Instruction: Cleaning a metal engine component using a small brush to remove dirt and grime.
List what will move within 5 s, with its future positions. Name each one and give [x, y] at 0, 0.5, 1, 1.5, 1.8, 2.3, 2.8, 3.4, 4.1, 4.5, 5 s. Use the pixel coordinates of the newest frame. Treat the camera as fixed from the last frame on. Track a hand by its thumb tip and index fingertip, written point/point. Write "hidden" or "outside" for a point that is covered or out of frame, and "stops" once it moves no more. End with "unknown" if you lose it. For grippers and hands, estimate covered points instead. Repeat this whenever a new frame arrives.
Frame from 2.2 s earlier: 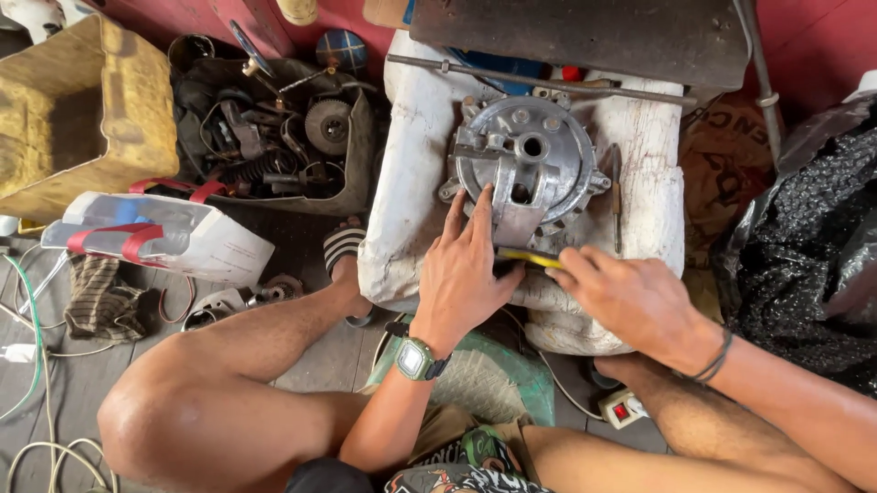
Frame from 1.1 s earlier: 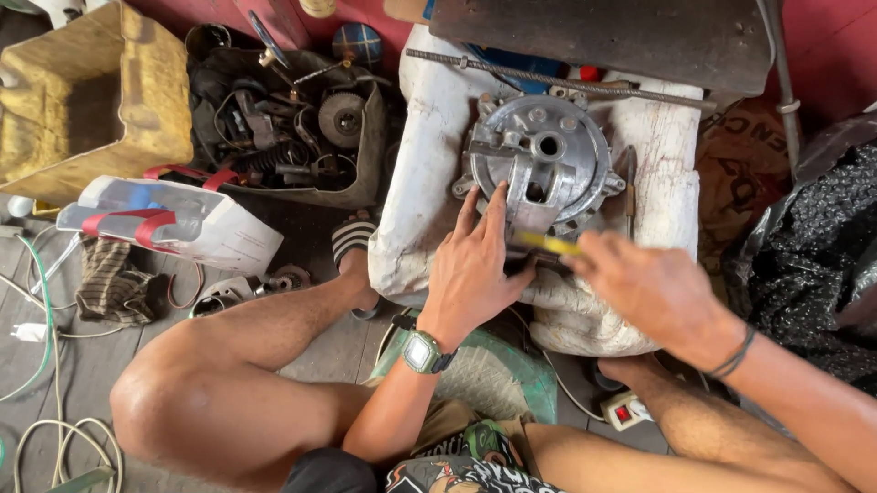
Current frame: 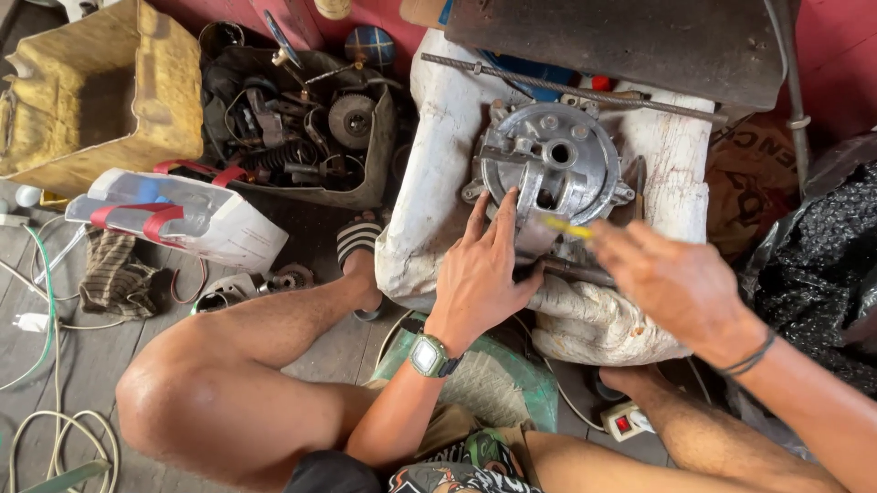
small yellow-handled wire brush: [610, 238] [631, 218] [622, 212] [634, 199] [634, 198] [644, 189] [607, 212] [623, 202] [632, 199] [594, 217] [604, 208]
right hand: [614, 251]/[590, 235] [603, 227]/[617, 209] [574, 217]/[608, 213] [568, 219]/[608, 207] [572, 219]/[602, 206] [573, 209]/[604, 198] [560, 228]/[579, 211] [567, 224]/[581, 213] [568, 218]/[588, 209] [556, 226]/[565, 217] [561, 220]/[572, 208]

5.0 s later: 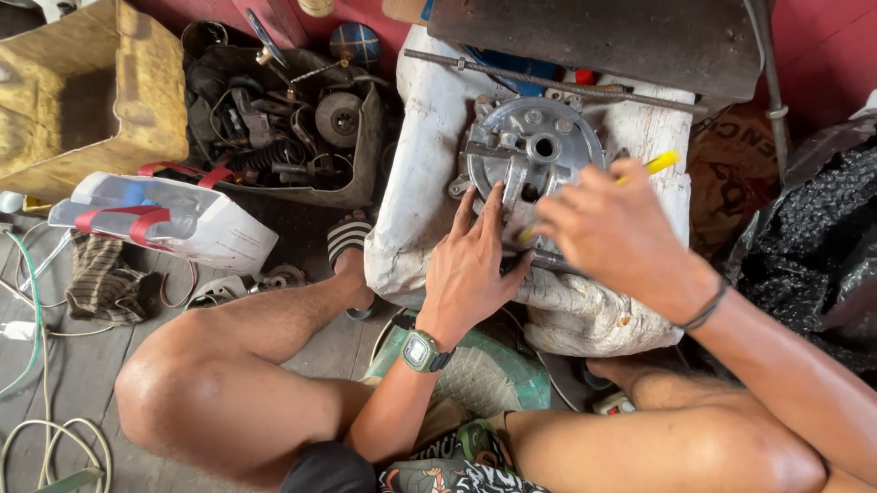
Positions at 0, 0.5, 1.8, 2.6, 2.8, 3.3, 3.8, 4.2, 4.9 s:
small yellow-handled wire brush: [589, 203] [607, 187] [574, 214] [591, 248] [601, 229] [597, 227] [590, 237] [591, 251] [600, 246]
right hand: [548, 215]/[558, 203] [547, 208]/[569, 201] [530, 227]/[539, 209] [551, 243]/[546, 226] [557, 229]/[559, 215] [560, 231]/[561, 223] [547, 235]/[559, 228] [546, 238]/[563, 230] [558, 240]/[576, 235]

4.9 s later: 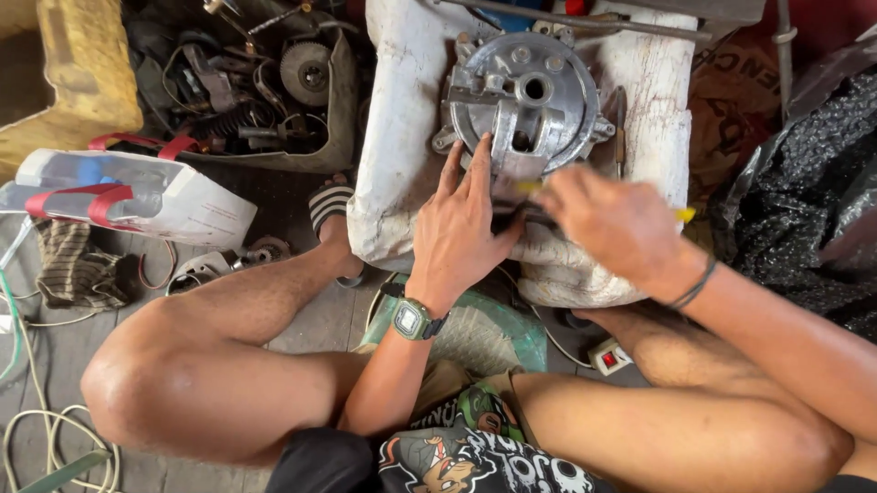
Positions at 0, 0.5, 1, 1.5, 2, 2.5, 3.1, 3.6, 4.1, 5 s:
small yellow-handled wire brush: [593, 199] [585, 207] [602, 189] [613, 172] [588, 172] [602, 184] [606, 166] [584, 204] [584, 206] [590, 193]
left hand: [517, 218]/[483, 134] [518, 217]/[482, 132] [516, 214]/[482, 134] [510, 212]/[480, 136] [520, 218]/[475, 143] [495, 227]/[460, 200] [495, 210]/[462, 185] stops
right hand: [549, 195]/[567, 188] [549, 197]/[567, 188] [559, 178]/[579, 173] [562, 165]/[588, 167] [544, 175]/[556, 163] [557, 188]/[563, 178] [561, 167]/[575, 162] [549, 196]/[565, 193] [554, 195]/[570, 191] [559, 179]/[572, 176]

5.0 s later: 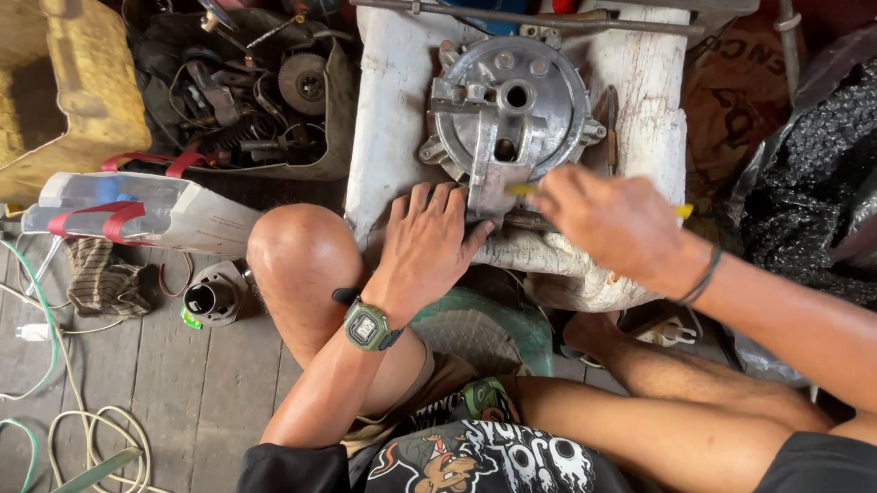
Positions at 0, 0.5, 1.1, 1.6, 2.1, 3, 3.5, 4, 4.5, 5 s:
small yellow-handled wire brush: [586, 199] [609, 165] [579, 180] [572, 126] [562, 154] [560, 197] [564, 191] [575, 184] [608, 180] [605, 175]
left hand: [488, 226]/[460, 197] [487, 227]/[459, 200] [487, 227]/[458, 198] [489, 226]/[459, 203] [492, 228]/[463, 204] [501, 235]/[465, 193] [500, 271]/[465, 191] [498, 269]/[467, 192] [498, 272]/[465, 196] [507, 257]/[464, 200]
right hand: [553, 185]/[567, 181] [564, 171]/[581, 166] [524, 183]/[545, 174] [517, 143]/[535, 134] [522, 169]/[529, 156] [515, 193]/[527, 182] [516, 195]/[526, 182] [530, 188]/[542, 178] [563, 180]/[578, 171] [547, 184]/[554, 173]

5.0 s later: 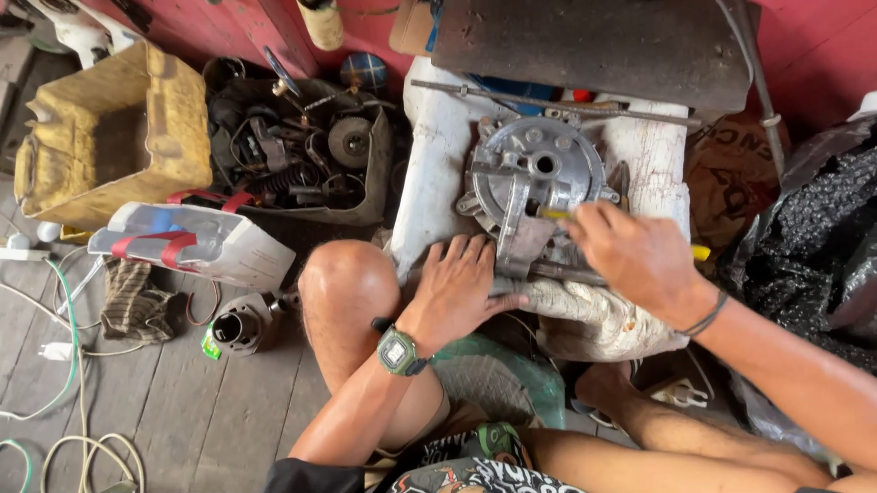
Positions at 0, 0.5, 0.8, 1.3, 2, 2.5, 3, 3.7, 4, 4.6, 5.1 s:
small yellow-handled wire brush: [614, 230] [610, 247] [615, 239] [598, 259] [619, 231] [616, 239] [589, 268] [586, 257] [580, 262] [596, 257] [588, 266]
left hand: [526, 298]/[488, 247] [509, 272]/[487, 249] [510, 270]/[486, 247] [510, 270]/[487, 247] [510, 269]/[489, 244] [511, 272]/[489, 247] [509, 272]/[489, 245] [512, 275]/[488, 250] [521, 280]/[490, 247] [515, 275]/[488, 250] [514, 274]/[488, 249]
right hand: [563, 235]/[569, 226] [566, 244]/[578, 241] [574, 239]/[585, 236] [564, 252]/[578, 248] [574, 229]/[594, 220] [575, 246]/[589, 241] [554, 264]/[570, 259] [548, 246]/[561, 238] [548, 248]/[560, 243] [559, 251]/[574, 245] [557, 254]/[572, 250]

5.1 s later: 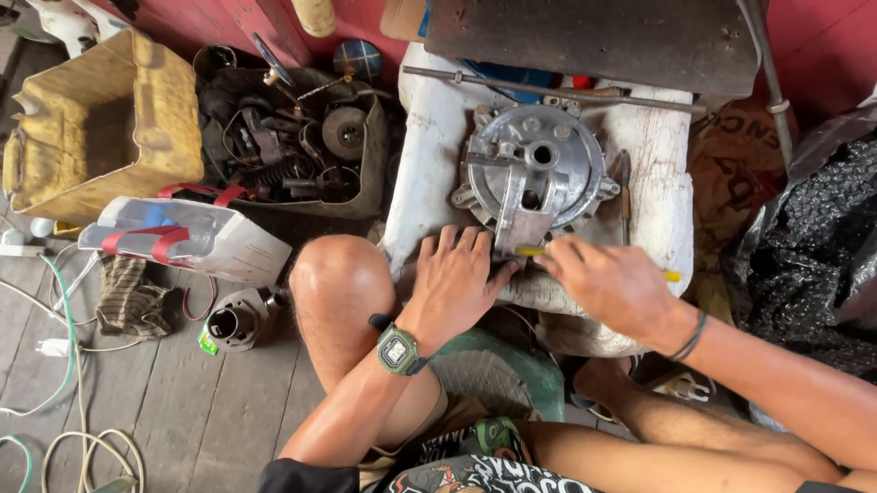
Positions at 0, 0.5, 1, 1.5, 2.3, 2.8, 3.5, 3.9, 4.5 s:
small yellow-handled wire brush: [586, 262] [584, 260] [593, 247] [598, 238] [601, 243] [612, 231] [587, 259] [618, 222] [612, 232]
right hand: [555, 249]/[571, 245] [557, 242]/[569, 239] [552, 237]/[570, 230] [553, 236]/[574, 230] [558, 236]/[578, 231] [567, 233]/[584, 227] [550, 249]/[568, 243] [565, 226]/[580, 221] [566, 233]/[579, 225]

